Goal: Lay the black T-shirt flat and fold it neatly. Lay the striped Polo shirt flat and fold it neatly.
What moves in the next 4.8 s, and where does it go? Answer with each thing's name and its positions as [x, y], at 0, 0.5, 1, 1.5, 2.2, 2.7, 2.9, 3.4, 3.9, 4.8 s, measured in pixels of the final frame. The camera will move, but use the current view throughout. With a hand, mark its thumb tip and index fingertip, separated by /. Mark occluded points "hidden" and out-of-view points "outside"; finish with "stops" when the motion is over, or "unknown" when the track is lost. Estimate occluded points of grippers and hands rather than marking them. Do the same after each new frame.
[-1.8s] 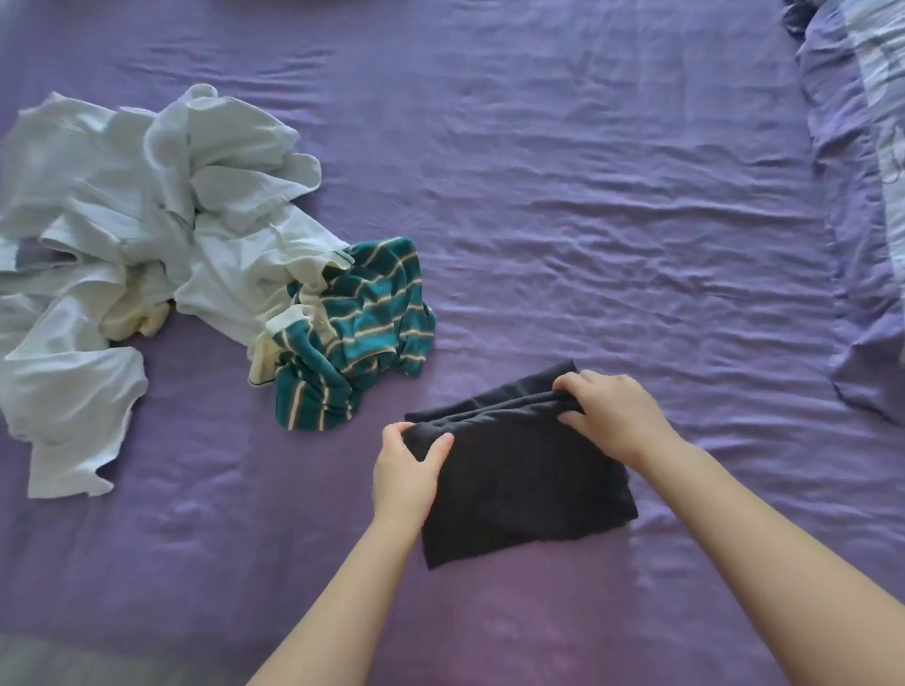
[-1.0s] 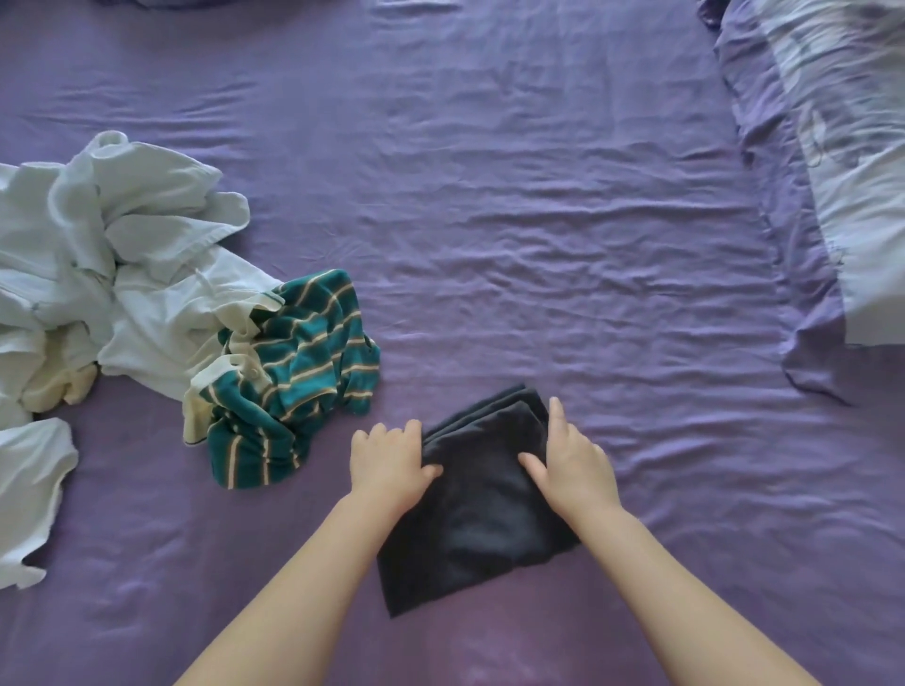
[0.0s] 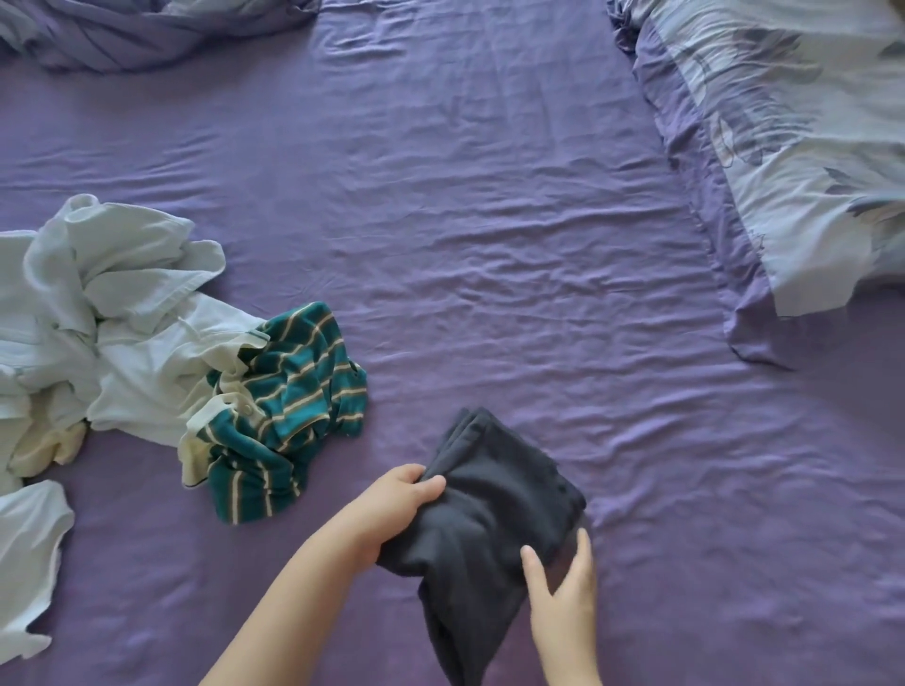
black T-shirt: [484, 523] [520, 543] [604, 333] [598, 315] [598, 314] [598, 294] stops
green striped polo shirt: [279, 410] [279, 410] [279, 410] [279, 410] [279, 410] [279, 410] [279, 410] [297, 417] [294, 421] outside
left hand: [445, 478]/[451, 486] [490, 509]/[499, 457] [581, 331]/[580, 267] [582, 320]/[555, 271] [608, 329]/[588, 278] [427, 424]/[428, 403] [312, 435]/[311, 400] [200, 417]/[198, 420] [191, 424]/[191, 423] unknown
right hand: [520, 553]/[575, 528] [562, 508]/[573, 462] [648, 297]/[640, 250] [646, 299]/[658, 263] [625, 293]/[629, 265] [491, 370]/[513, 388] [392, 398]/[423, 426] [274, 336]/[226, 303] [269, 335]/[238, 320] [61, 410]/[15, 255]

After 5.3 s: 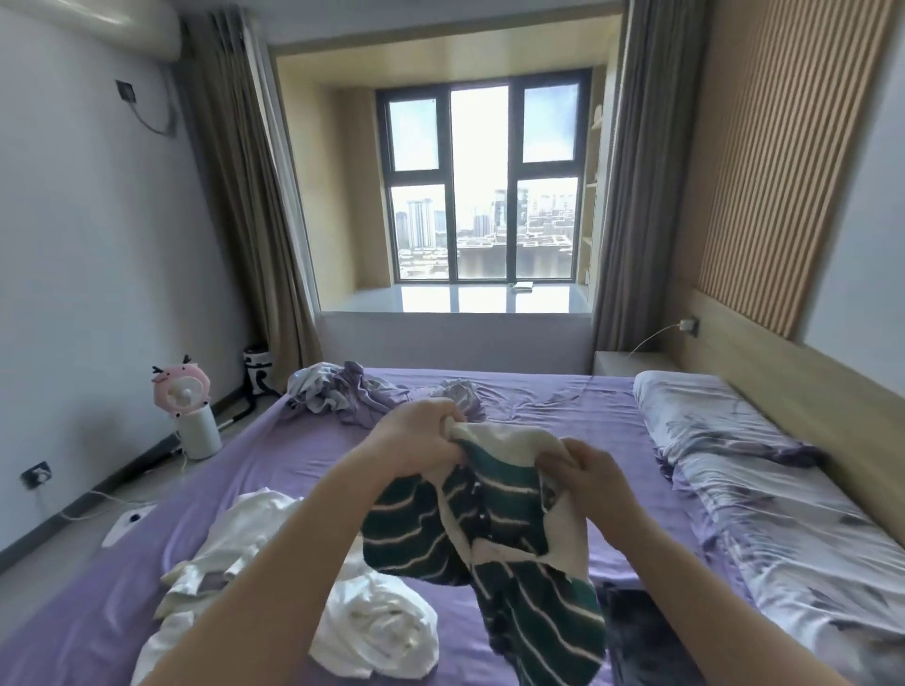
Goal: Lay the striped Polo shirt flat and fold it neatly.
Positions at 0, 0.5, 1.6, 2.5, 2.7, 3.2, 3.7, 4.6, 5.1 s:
green striped polo shirt: [498, 545] [508, 579] [411, 671] outside outside outside outside outside outside
white T-shirt: [375, 622] [375, 622] [375, 622] [375, 622] [375, 622] [375, 622] [375, 622] [332, 590] [328, 608]
left hand: [468, 449]/[468, 434] [479, 442]/[476, 447] [370, 514]/[358, 523] [341, 574]/[320, 607] [387, 622]/[357, 651] [423, 615]/[409, 635] [439, 615]/[432, 631] [352, 649]/[350, 645] [415, 654]/[404, 651]
right hand: [539, 455]/[538, 466] [594, 456]/[603, 460] [512, 570]/[515, 553] [428, 612]/[477, 641] [453, 651]/[485, 677] [483, 623]/[503, 637] [488, 651]/[496, 650] [492, 648]/[509, 646] [527, 670]/[532, 672]

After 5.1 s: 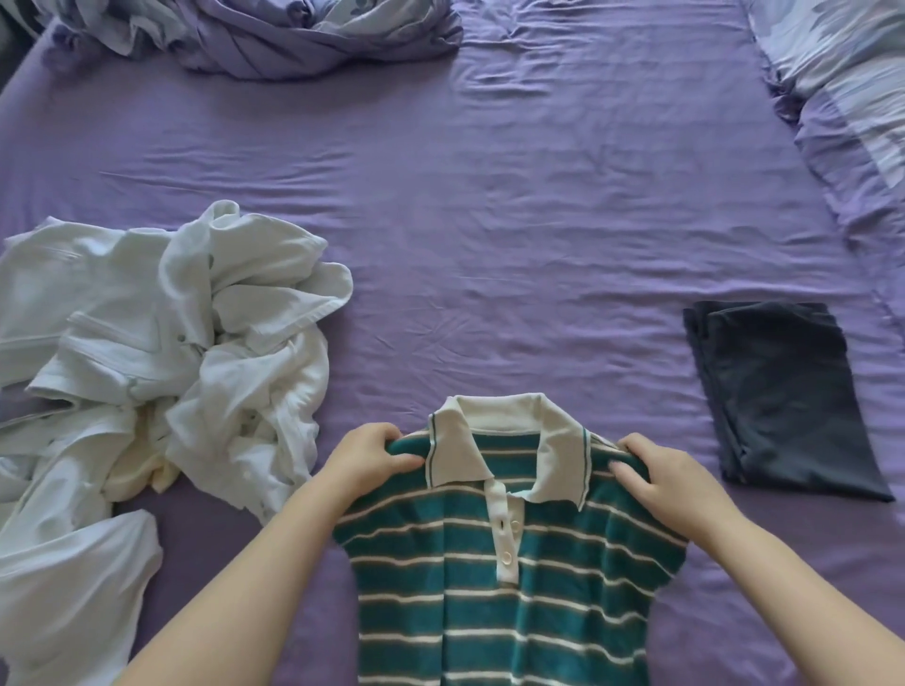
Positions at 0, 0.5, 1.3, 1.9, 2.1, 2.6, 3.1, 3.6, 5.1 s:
green striped polo shirt: [506, 566] [505, 543] [506, 531] [502, 526] [502, 531] [504, 557] [503, 568] stops
left hand: [424, 456]/[405, 456] [408, 414]/[375, 410] [455, 373]/[434, 371] [443, 381]/[430, 376] [477, 467]/[497, 448] [496, 501]/[505, 491] [504, 508]/[511, 494] [498, 499]/[504, 489] [496, 505]/[492, 501]
right hand: [613, 464]/[617, 462] [609, 428]/[636, 427] [555, 402]/[552, 388] [464, 375]/[462, 361] [513, 460]/[502, 439] [507, 504]/[506, 497] [512, 496]/[507, 489] [506, 500]/[503, 488] [513, 497]/[509, 496]

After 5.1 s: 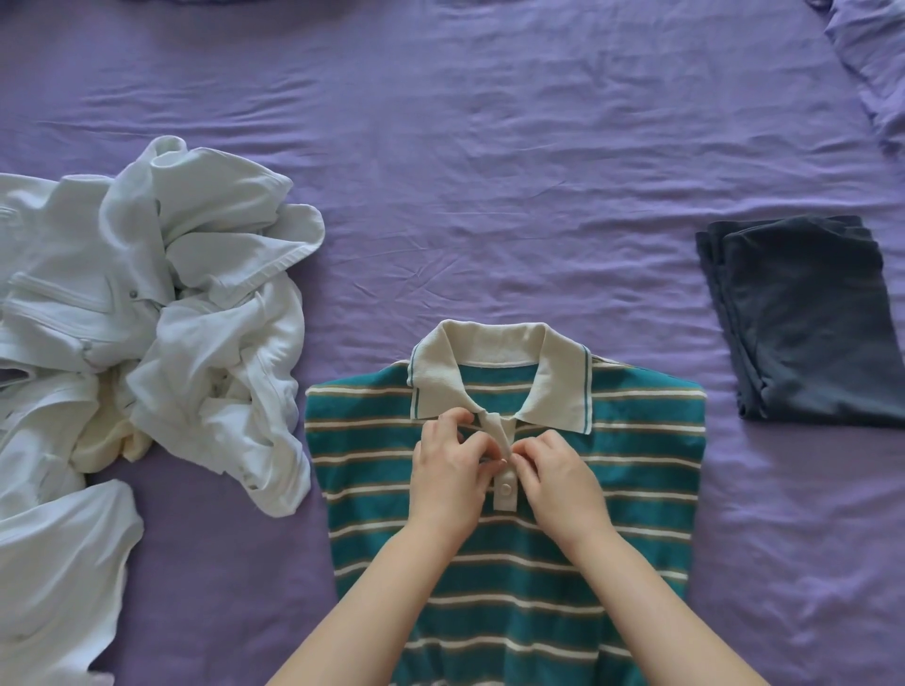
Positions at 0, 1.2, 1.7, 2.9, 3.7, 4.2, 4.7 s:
green striped polo shirt: [506, 523] [504, 546] [508, 571] [500, 542] [507, 468] [512, 450] [510, 459]
left hand: [494, 456]/[490, 451] outside outside [426, 623]/[414, 628] [407, 359]/[396, 383] [456, 388]/[453, 375] [520, 448]/[491, 396]
right hand: [512, 446]/[508, 446] outside outside [601, 650]/[590, 631] [606, 368]/[616, 397] [569, 380]/[571, 349] [548, 415]/[545, 369]

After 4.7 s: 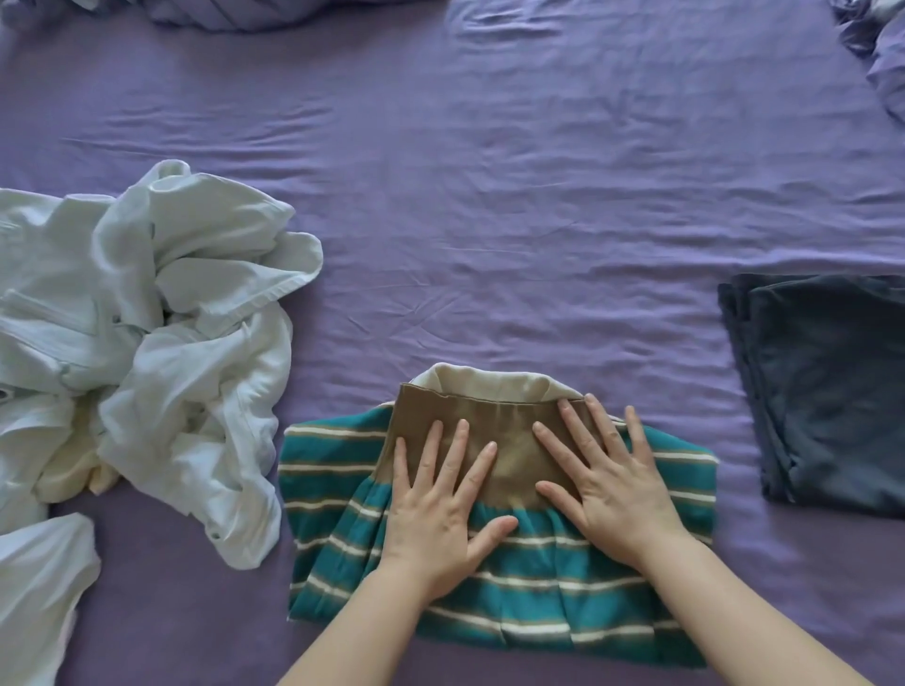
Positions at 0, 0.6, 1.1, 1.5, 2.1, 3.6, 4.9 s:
green striped polo shirt: [498, 523] [506, 525] [498, 523] [492, 526] [489, 515] [337, 539] [365, 523]
left hand: [509, 513]/[483, 449] [528, 633]/[500, 549] [401, 597]/[465, 542] [555, 677]/[551, 581] outside/[665, 621] [265, 609]/[314, 529] [375, 519]/[356, 440]
right hand: [542, 477]/[543, 423] [601, 651]/[588, 574] [697, 672]/[608, 584] [603, 600]/[595, 557] [662, 475]/[629, 439] [362, 414]/[337, 403] [428, 519]/[435, 454]

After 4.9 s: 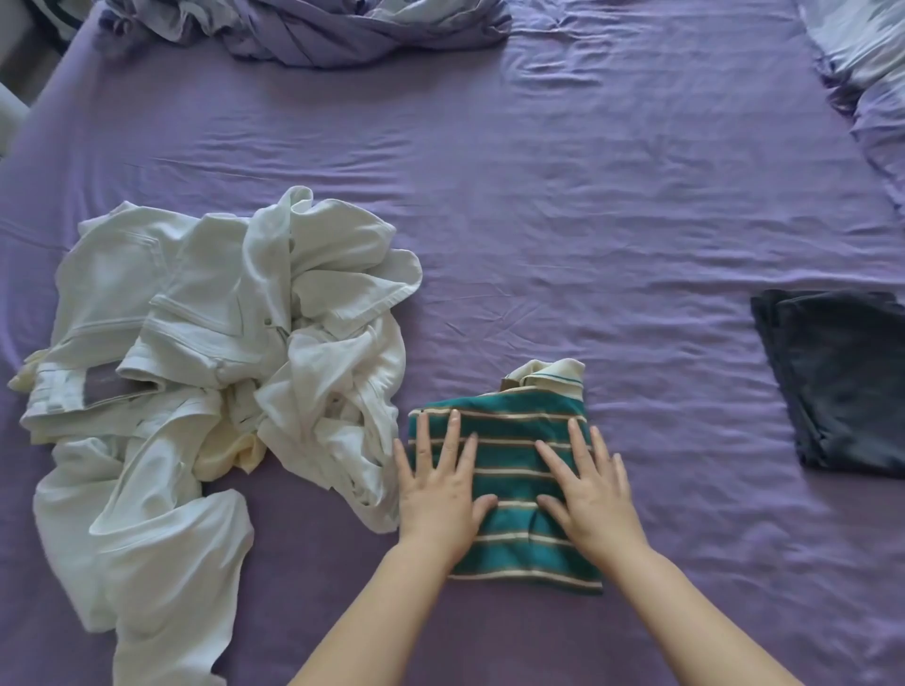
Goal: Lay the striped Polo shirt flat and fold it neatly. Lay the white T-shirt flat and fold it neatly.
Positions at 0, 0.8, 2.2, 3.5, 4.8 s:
green striped polo shirt: [509, 484] [519, 482] outside outside hidden
left hand: [495, 488]/[472, 424] [470, 434]/[424, 458] [849, 325]/[801, 325] [701, 398]/[671, 359] [348, 449]/[371, 407]
right hand: [537, 487]/[539, 434] [560, 435]/[567, 445] outside [762, 377]/[777, 343] [395, 445]/[377, 408]

